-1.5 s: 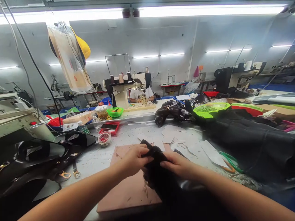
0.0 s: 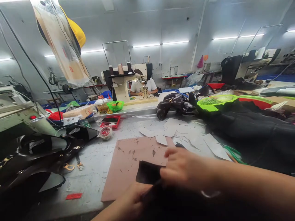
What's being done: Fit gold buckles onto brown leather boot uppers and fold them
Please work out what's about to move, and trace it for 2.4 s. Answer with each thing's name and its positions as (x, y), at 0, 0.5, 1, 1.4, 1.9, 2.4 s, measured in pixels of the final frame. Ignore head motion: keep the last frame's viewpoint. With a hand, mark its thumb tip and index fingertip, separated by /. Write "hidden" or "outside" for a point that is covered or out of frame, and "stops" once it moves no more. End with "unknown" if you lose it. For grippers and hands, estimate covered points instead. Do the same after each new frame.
brown leather boot upper with gold buckle: (173, 196) (172, 178) (159, 171) (165, 177) (147, 170) (145, 174)
left hand: (159, 197)/(155, 214) (142, 201)/(146, 181) (133, 184)/(139, 181) (135, 186)/(144, 187) (124, 172)/(136, 168) (115, 175)/(131, 169)

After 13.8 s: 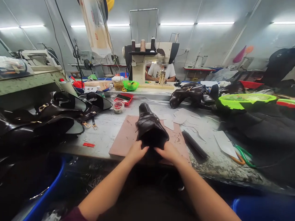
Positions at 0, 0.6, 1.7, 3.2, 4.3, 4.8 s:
brown leather boot upper with gold buckle: (150, 129) (152, 129) (175, 125) (160, 131) (152, 136) (160, 135)
left hand: (148, 146)/(146, 147) (149, 153)/(146, 155) (148, 152)/(147, 151) (152, 155)/(155, 144) (155, 162)/(156, 165) (153, 157)/(154, 154)
right hand: (156, 148)/(156, 145) (160, 150)/(160, 145) (173, 118)/(173, 115) unknown

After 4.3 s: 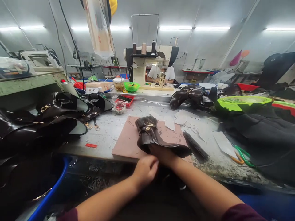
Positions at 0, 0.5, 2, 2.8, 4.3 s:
brown leather boot upper with gold buckle: (154, 136) (163, 135) (165, 136) stops
left hand: (158, 161)/(159, 164) (156, 157)/(157, 154) (157, 148)/(161, 147) (155, 147)/(160, 143) (174, 165)/(174, 152)
right hand: (153, 152)/(147, 148) (162, 149)/(160, 148) (169, 154)/(162, 148) (177, 156)/(172, 154) (178, 159)/(177, 162)

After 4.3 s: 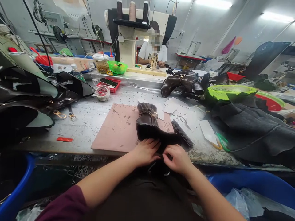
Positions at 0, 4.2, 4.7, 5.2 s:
brown leather boot upper with gold buckle: (153, 128) (135, 110) (147, 88) (147, 88)
brown leather boot upper with loose strap: (18, 120) (18, 120) (18, 120) outside
right hand: (163, 152)/(162, 155) (158, 72)/(163, 83) (149, 105)/(151, 101) (144, 111)/(143, 108)

